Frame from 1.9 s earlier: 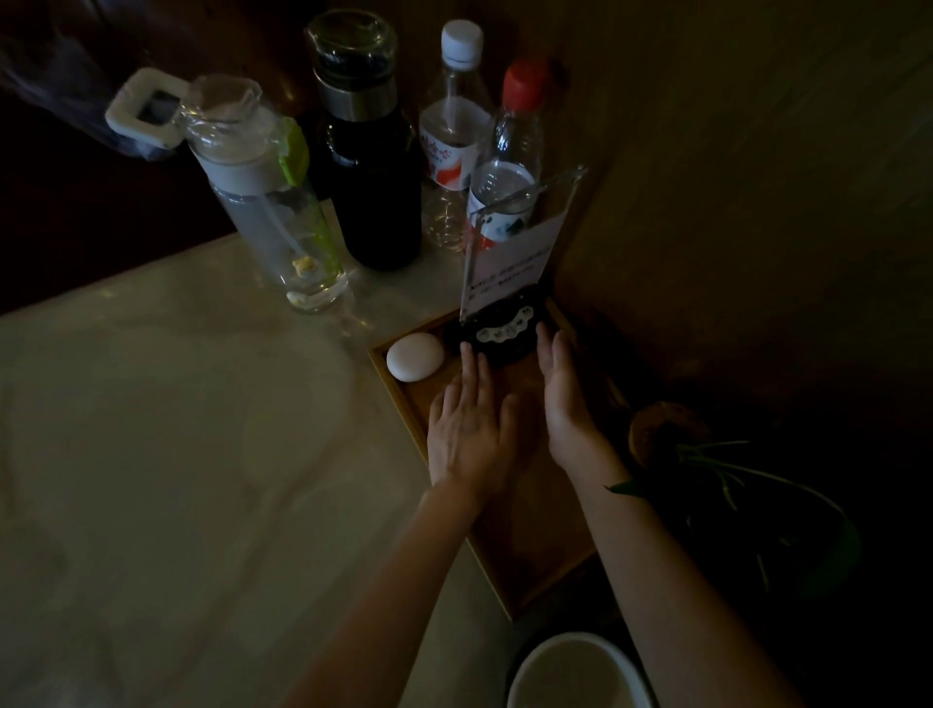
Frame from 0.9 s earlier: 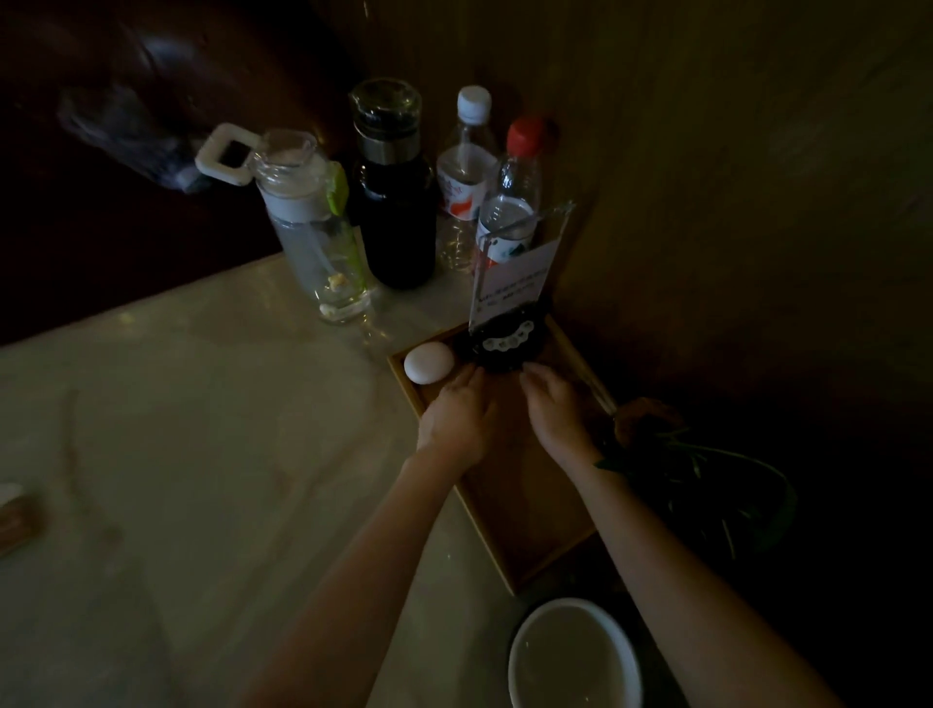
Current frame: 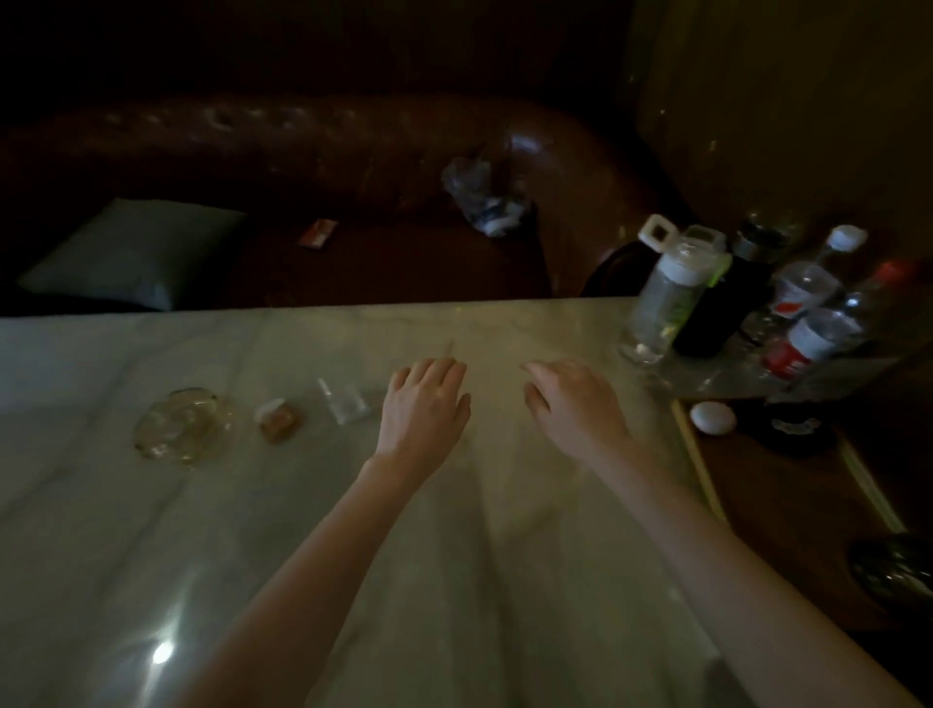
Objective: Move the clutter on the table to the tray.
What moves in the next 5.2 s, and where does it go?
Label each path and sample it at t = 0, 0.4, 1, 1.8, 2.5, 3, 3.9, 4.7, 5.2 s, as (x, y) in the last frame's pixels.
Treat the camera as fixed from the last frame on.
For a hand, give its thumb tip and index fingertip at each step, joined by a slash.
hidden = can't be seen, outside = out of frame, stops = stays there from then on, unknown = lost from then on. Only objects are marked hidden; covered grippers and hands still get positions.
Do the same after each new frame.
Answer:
clear plastic box: (344, 399) (344, 399) (349, 401) (379, 436) (604, 433) (742, 446) stops
small brown box with white lid: hidden (388, 399) (400, 406) (435, 430) (693, 431) (803, 460) (780, 474) (804, 476) (836, 466)
left hand: (460, 405)/(456, 378) (333, 419)/(315, 366) (352, 427)/(327, 386) (381, 456)/(362, 444) (615, 461)/(587, 426) (753, 475)/(721, 441) (718, 483)/(705, 444) (724, 466)/(707, 435) (724, 474)/(707, 437)
right hand: (528, 381)/(525, 365) (406, 390)/(412, 351) (405, 414)/(416, 393) (427, 443)/(437, 434) (693, 424)/(688, 417) (806, 459)/(797, 452) (788, 473)/(800, 476) (786, 494)/(794, 474) (792, 471)/(838, 468)

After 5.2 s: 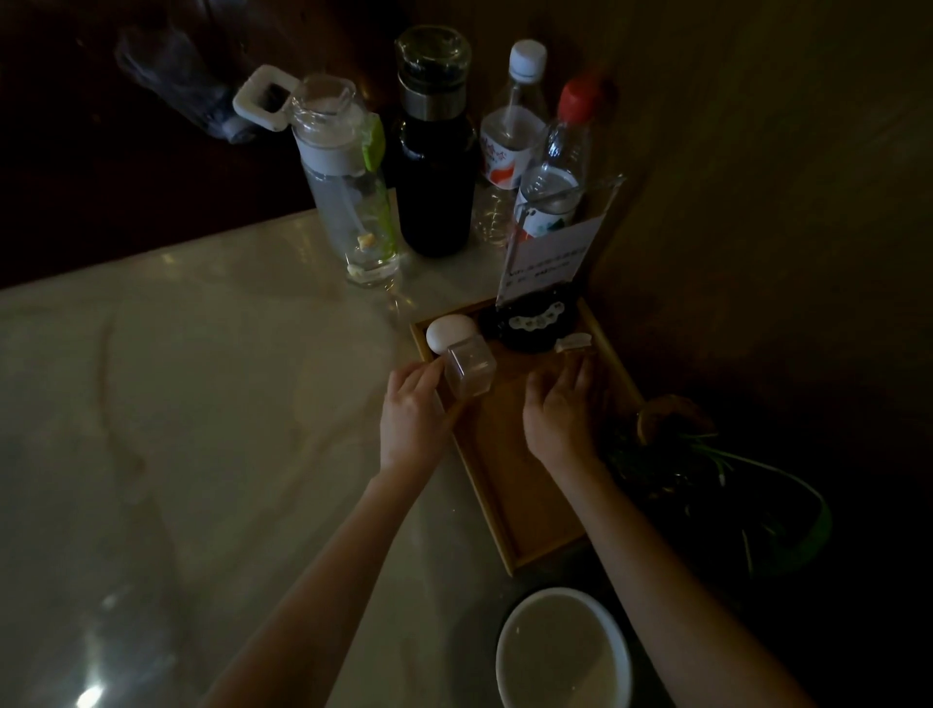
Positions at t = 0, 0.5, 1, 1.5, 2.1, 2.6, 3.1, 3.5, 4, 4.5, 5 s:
small brown box with white lid: outside outside outside outside outside outside outside outside (21, 472) (460, 395) (535, 393)
amber glass ashtray: outside outside outside outside outside outside outside outside outside (345, 501) (497, 489)
left hand: (467, 399)/(444, 362) (462, 410)/(444, 359) (396, 458)/(393, 416) (6, 564)/(13, 501) outside outside outside outside outside (273, 551)/(280, 564) (447, 509)/(454, 519)
right hand: (534, 374)/(582, 353) (536, 373)/(576, 344) (456, 445)/(471, 399) (121, 521)/(171, 455) outside outside outside outside outside/(39, 437) (470, 409)/(483, 363) (551, 398)/(551, 377)

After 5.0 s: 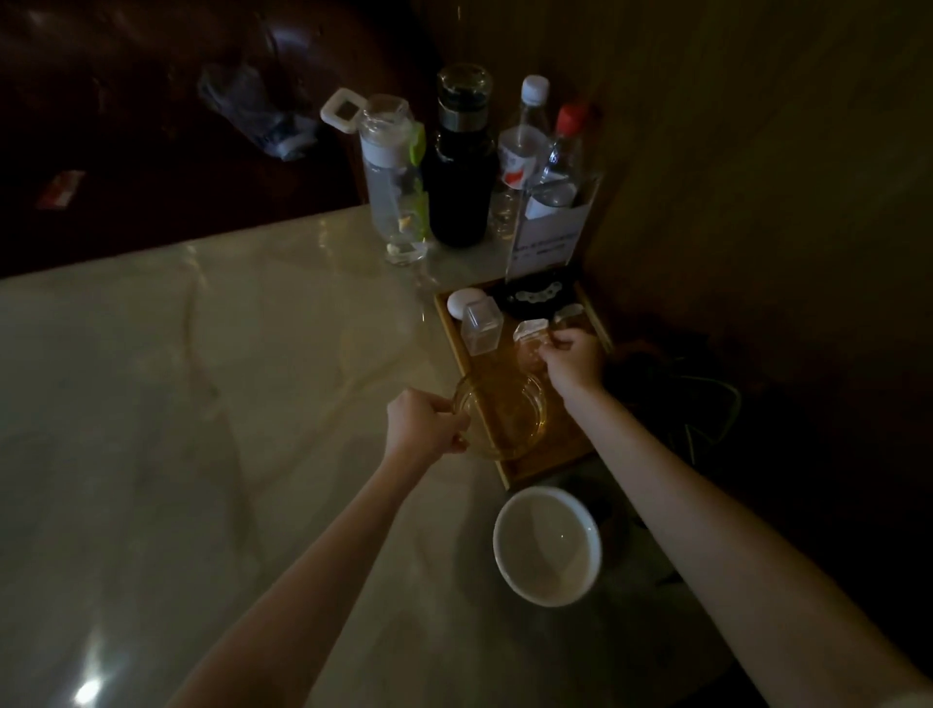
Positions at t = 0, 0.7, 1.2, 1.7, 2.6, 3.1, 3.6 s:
small brown box with white lid: (534, 343) (514, 335) stops
amber glass ashtray: (500, 412) (514, 414) (526, 413) (529, 416) (545, 416) stops
left hand: (460, 421)/(465, 429) (479, 411)/(472, 405) (491, 402)/(483, 405) (495, 394)/(483, 392) (505, 373)/(519, 395) (521, 359)/(521, 368) (545, 354)/(538, 334)
right hand: (546, 344)/(546, 331) (526, 337)/(529, 330) (537, 338)/(536, 338) (570, 415)/(569, 400) (587, 422)/(571, 410) (571, 401)/(568, 379) (557, 399)/(559, 370)

